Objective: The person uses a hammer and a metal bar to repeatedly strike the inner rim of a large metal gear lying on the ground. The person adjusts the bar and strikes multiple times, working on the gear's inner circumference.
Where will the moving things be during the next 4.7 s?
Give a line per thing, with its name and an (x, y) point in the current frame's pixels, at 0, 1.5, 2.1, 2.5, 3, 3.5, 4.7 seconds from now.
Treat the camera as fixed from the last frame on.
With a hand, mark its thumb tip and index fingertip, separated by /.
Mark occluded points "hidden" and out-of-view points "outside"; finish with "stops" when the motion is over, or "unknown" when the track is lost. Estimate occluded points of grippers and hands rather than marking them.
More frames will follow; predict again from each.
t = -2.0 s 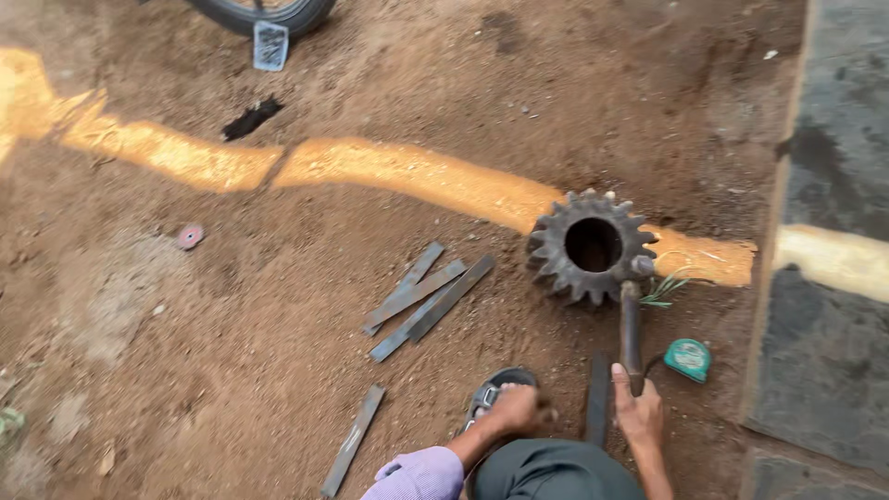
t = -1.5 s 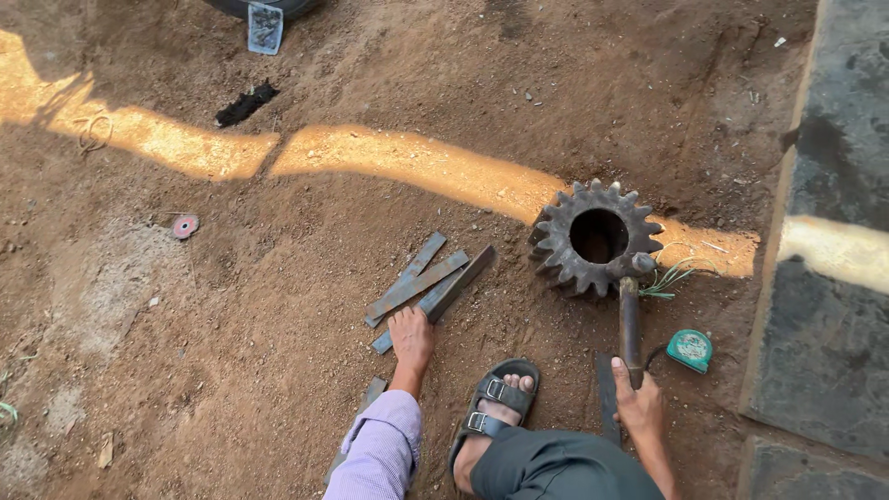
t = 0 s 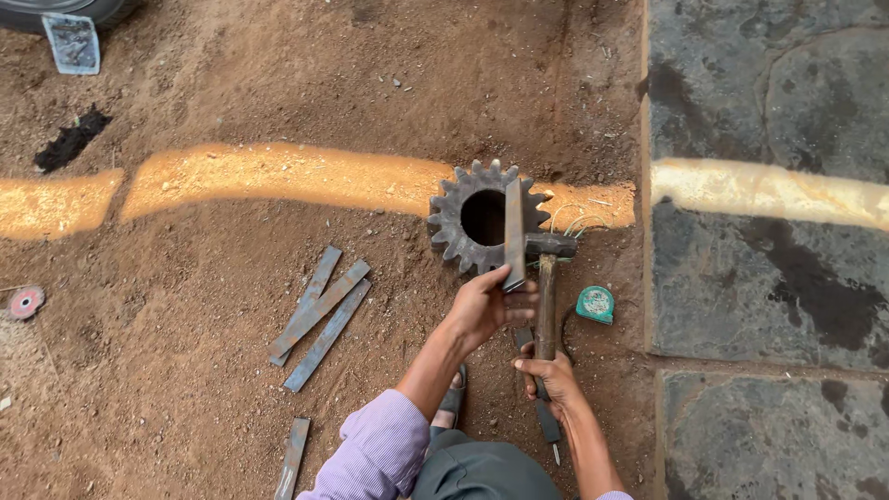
hammer with wooden handle: (547, 299) (562, 259) (589, 239) (533, 263) (560, 239) (540, 277) (547, 283)
flat metal bar: (514, 233) (515, 216) (517, 217) (498, 243) (493, 243) (485, 235) (493, 203)
left hand: (500, 268)/(521, 278) (491, 264)/(483, 253) (490, 255)/(475, 252) (478, 266)/(468, 282) (469, 284)/(461, 310) (480, 259)/(485, 280) (490, 226)/(508, 231)
right hand: (518, 363)/(525, 349) (555, 331)/(546, 339) (567, 311)/(561, 325) (537, 312)/(546, 318) (539, 302)/(548, 308) (533, 334)/(547, 341) (532, 338)/(545, 350)

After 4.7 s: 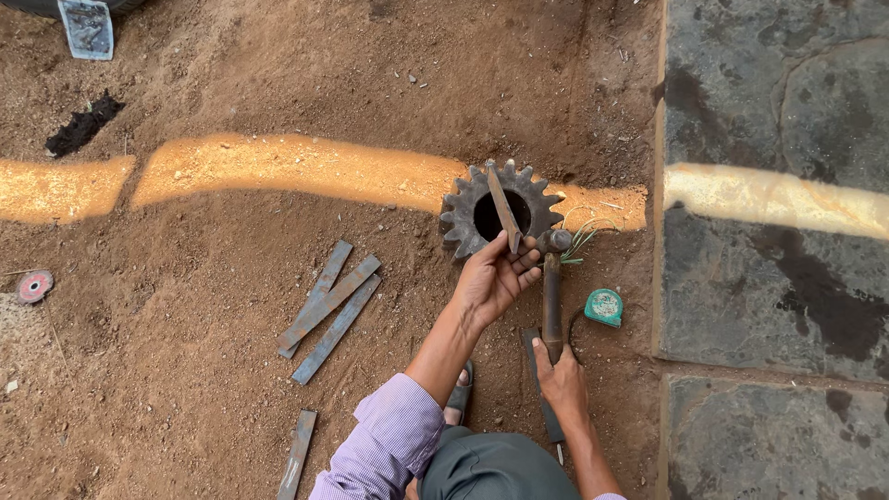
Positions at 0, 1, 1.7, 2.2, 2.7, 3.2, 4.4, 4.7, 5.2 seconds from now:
hammer with wooden handle: (553, 289) (552, 289) (557, 282) (544, 272) (563, 269) (593, 248) (570, 254) (545, 271) (551, 279)
flat metal bar: (503, 208) (512, 268) (514, 262) (498, 281) (498, 277) (486, 288) (484, 289) (483, 286) (474, 303)
left hand: (500, 232)/(518, 237) (495, 300)/(483, 332) (490, 282)/(483, 314) (475, 302)/(478, 320) (474, 306)/(468, 325) (477, 325)/(453, 328) (472, 319)/(461, 340) (470, 319)/(463, 338) (462, 334)/(455, 347)
right hand: (537, 342)/(549, 354) (536, 340)/(538, 346) (545, 332)/(551, 344) (540, 323)/(544, 340) (560, 320)/(553, 347) (573, 325)/(569, 333) (559, 331)/(549, 346) (540, 326)/(537, 347) (546, 330)/(545, 339)

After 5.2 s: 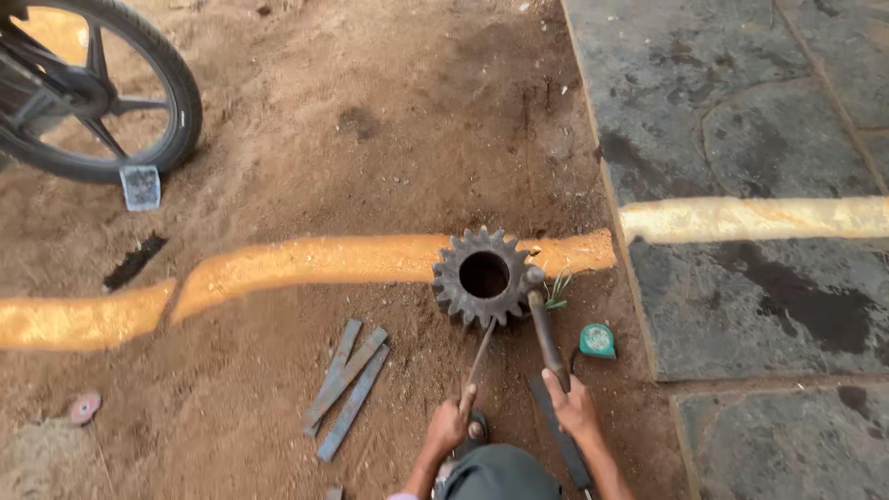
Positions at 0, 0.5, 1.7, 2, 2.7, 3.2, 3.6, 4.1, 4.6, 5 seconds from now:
hammer with wooden handle: (542, 322) (553, 347) (541, 351) (560, 318) (574, 315) (544, 346) (544, 347) (548, 329) (610, 280) (653, 244)
flat metal bar: (479, 358) (494, 308) (490, 282) (495, 279) (459, 305) (514, 274) (517, 270) (497, 278) (504, 287) (493, 293)
left hand: (472, 389)/(469, 406) (495, 349)/(482, 365) (482, 331)/(480, 330) (477, 330)/(473, 324) (467, 334)/(462, 324) (484, 282)/(516, 296) (484, 274)/(520, 289) (485, 331)/(476, 325) (481, 347)/(481, 342) (470, 353)/(468, 348)
right hand: (545, 370)/(549, 381) (548, 396)/(552, 417) (544, 394)/(537, 407) (559, 371)/(553, 385) (563, 363)/(569, 380) (539, 379)/(557, 390) (538, 381)/(554, 392) (546, 375)/(550, 396) (556, 321)/(561, 320) (623, 323)/(616, 344)

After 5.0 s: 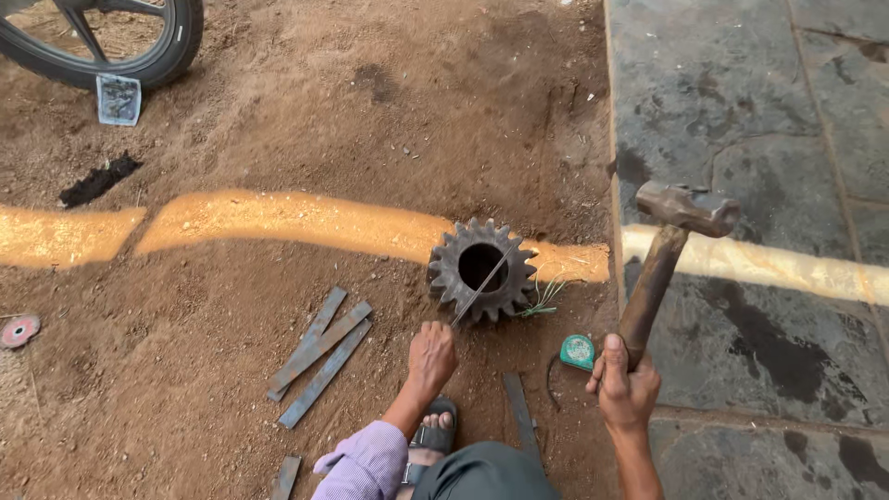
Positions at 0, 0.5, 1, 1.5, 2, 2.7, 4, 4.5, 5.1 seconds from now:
hammer with wooden handle: (657, 271) (823, 361) (535, 331) (520, 338) (521, 356) (513, 357) (517, 355) (522, 345) (735, 344)
flat metal bar: (481, 287) (484, 292) (474, 285) (491, 285) (506, 255) (501, 230) (511, 273) (492, 300) (492, 283)
left hand: (447, 343)/(446, 337) (455, 331)/(450, 328) (446, 331)/(444, 324) (489, 309)/(497, 323) (492, 271)/(528, 278) (501, 269)/(480, 258) (499, 283)/(502, 291) (492, 321)/(499, 334) (457, 336)/(456, 332)
right hand: (613, 343)/(600, 361) (743, 368)/(705, 350) (527, 376)/(538, 388) (512, 389)/(523, 404) (509, 390)/(522, 400) (504, 409)/(509, 420) (505, 397)/(510, 412) (510, 382)/(512, 393) (601, 345)/(596, 325)

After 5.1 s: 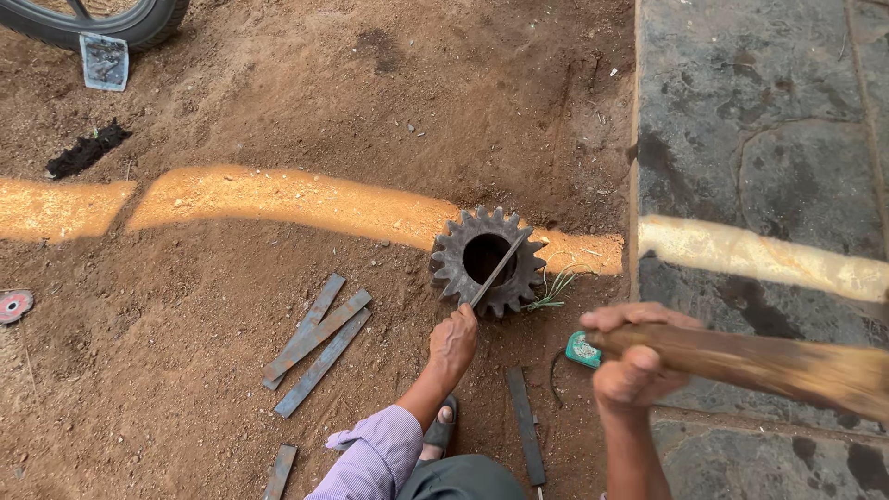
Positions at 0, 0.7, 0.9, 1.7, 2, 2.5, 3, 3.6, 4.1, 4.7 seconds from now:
hammer with wooden handle: (764, 364) (828, 372) (529, 298) (523, 328) (522, 337) (524, 340) (524, 340) (526, 345) (538, 332) (604, 320)
flat metal bar: (499, 269) (497, 273) (488, 281) (504, 280) (518, 258) (520, 264) (521, 264) (517, 260) (498, 296) (505, 303)
left hand: (459, 323)/(459, 318) (460, 320)/(457, 318) (460, 315)/(458, 313) (503, 294)/(512, 306) (494, 257)/(528, 278) (494, 259)/(534, 283) (510, 269)/(535, 280) (511, 278)/(533, 289) (479, 336)/(479, 351) (476, 330)/(472, 352)
right hand: (615, 354)/(610, 330) (695, 366)/(683, 333) (536, 338)/(564, 330) (509, 374)/(525, 384) (507, 375)/(524, 384) (510, 379)/(523, 387) (510, 380)/(522, 386) (509, 381)/(523, 390) (522, 375)/(520, 389) (558, 361)/(560, 369)

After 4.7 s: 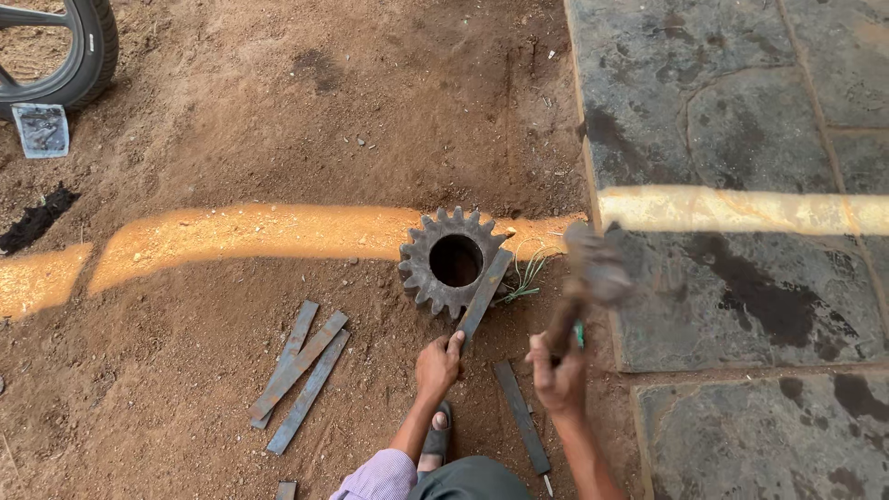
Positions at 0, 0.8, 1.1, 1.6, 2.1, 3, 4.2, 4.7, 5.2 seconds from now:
hammer with wooden handle: (576, 299) (516, 289) (503, 298) (527, 289) (525, 302) (502, 293) (525, 334) (521, 314) (527, 310)
flat metal bar: (483, 297) (466, 313) (462, 322) (465, 319) (474, 314) (462, 270) (499, 263) (462, 294) (483, 276)
left hand: (459, 329)/(459, 352) (442, 353)/(438, 375) (440, 356)/(438, 375) (443, 355)/(439, 374) (453, 347)/(447, 373) (456, 252)/(443, 252) (494, 275)/(513, 291) (450, 340)/(455, 356) (469, 316)/(470, 341)
right hand: (538, 347)/(543, 354) (514, 350)/(523, 356) (505, 347)/(516, 354) (527, 338)/(525, 358) (530, 335)/(537, 348) (502, 334)/(511, 357) (520, 365)/(534, 380) (520, 365)/(533, 380) (523, 358)/(523, 375)

